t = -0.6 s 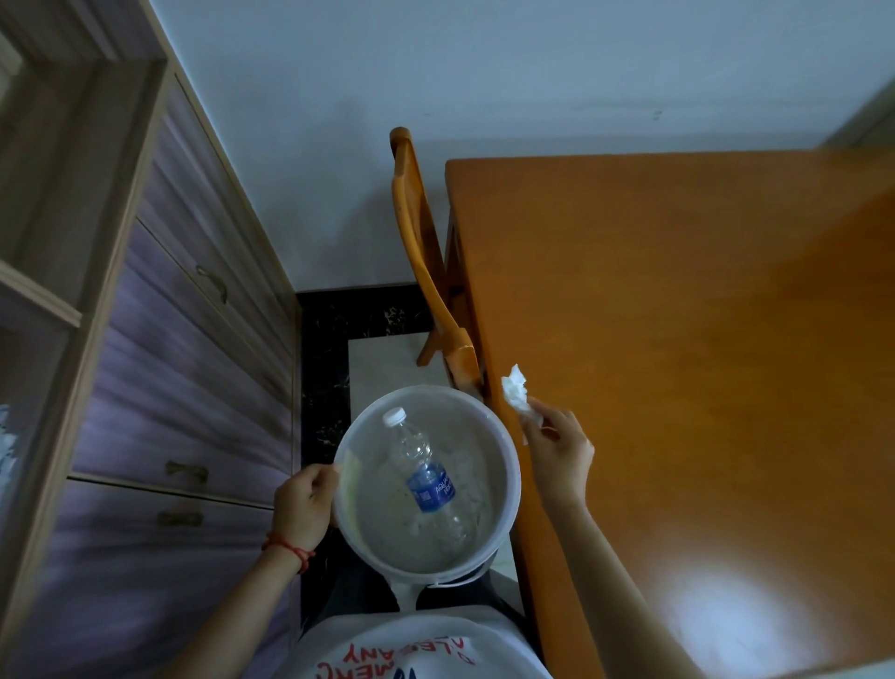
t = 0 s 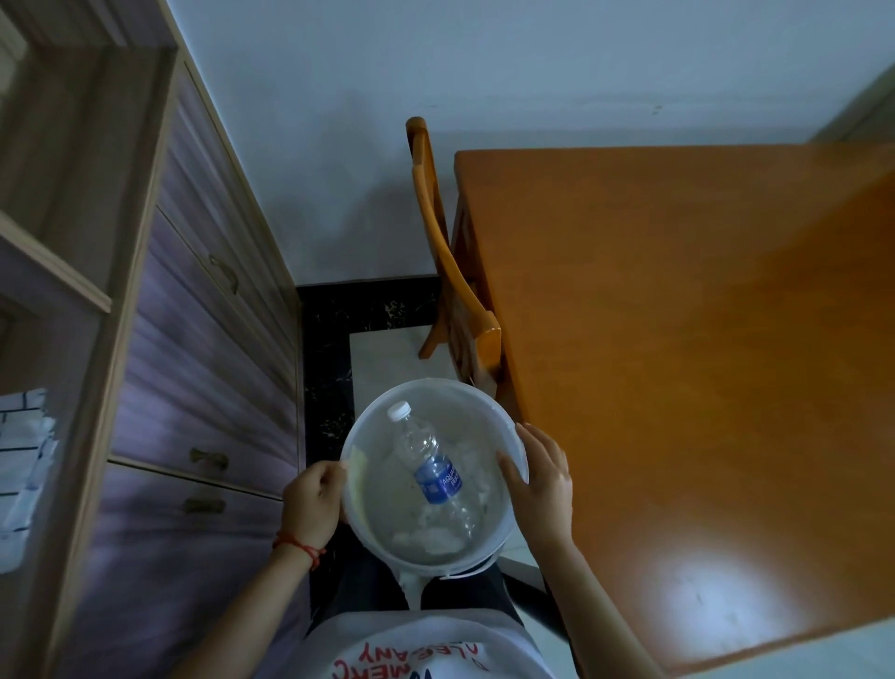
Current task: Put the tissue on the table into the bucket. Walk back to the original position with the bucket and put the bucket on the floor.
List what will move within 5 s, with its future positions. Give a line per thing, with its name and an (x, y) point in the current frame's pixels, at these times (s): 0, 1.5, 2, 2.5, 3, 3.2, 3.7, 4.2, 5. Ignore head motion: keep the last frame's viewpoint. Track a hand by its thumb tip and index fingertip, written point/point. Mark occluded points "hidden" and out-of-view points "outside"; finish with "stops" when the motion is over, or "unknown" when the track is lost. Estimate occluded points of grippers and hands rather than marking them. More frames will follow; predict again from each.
translucent plastic bucket: (434, 477) outside outside outside outside outside outside outside outside
left hand: (346, 460)/(347, 486) outside outside outside outside outside outside outside outside
right hand: (500, 453)/(512, 425) outside/(535, 652) outside outside outside outside outside outside outside

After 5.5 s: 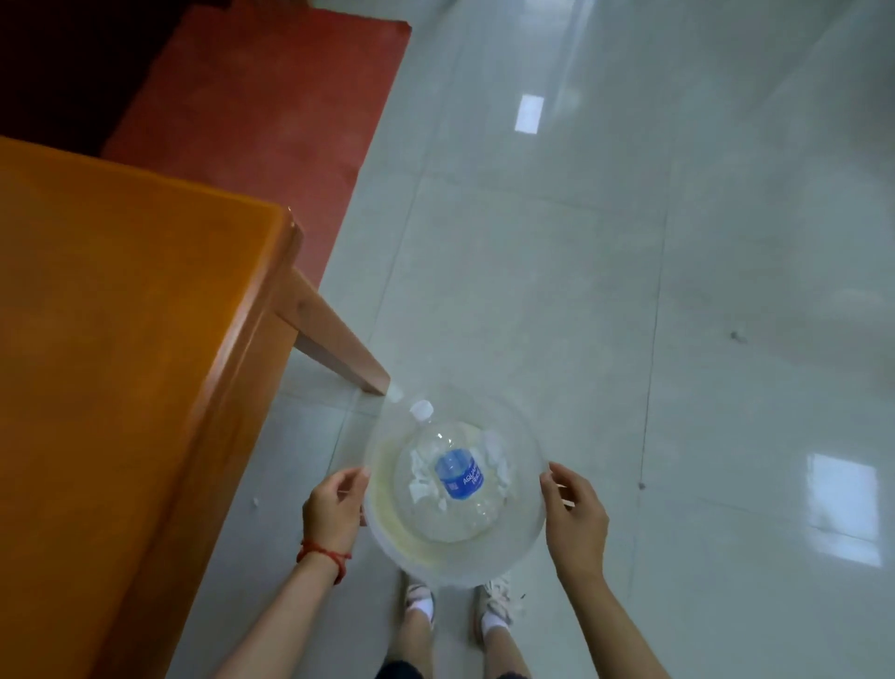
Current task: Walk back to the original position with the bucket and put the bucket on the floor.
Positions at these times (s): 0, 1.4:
translucent plastic bucket: (453, 484) (416, 434)
left hand: (365, 470)/(367, 472) (371, 438)/(364, 435)
right hand: (545, 477)/(544, 464) (473, 421)/(475, 417)

